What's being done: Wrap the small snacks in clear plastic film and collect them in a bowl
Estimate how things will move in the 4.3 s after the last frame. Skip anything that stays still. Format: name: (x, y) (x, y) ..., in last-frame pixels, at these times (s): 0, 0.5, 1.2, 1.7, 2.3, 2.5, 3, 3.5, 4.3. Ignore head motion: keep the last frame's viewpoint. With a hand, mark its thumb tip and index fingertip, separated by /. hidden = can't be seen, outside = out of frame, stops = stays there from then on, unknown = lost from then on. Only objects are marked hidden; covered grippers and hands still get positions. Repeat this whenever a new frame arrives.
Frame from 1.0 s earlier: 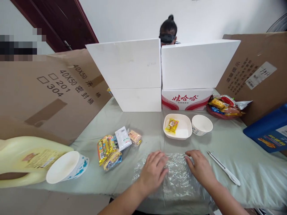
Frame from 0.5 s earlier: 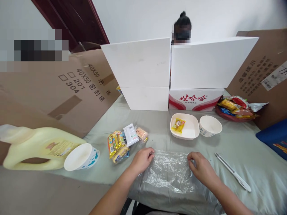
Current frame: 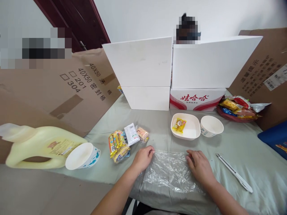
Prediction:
clear plastic film sheet: (170, 172) (169, 171) (176, 169) (168, 169) (176, 169) (176, 174) (175, 169) (175, 167) (174, 165)
right hand: (187, 157)/(186, 153) (188, 155)/(187, 153) (193, 156)/(192, 152) (180, 171)/(179, 155) (199, 192)/(195, 172) (202, 204)/(195, 190) (205, 187)/(200, 185) (200, 166)/(199, 160) (197, 162)/(196, 159)

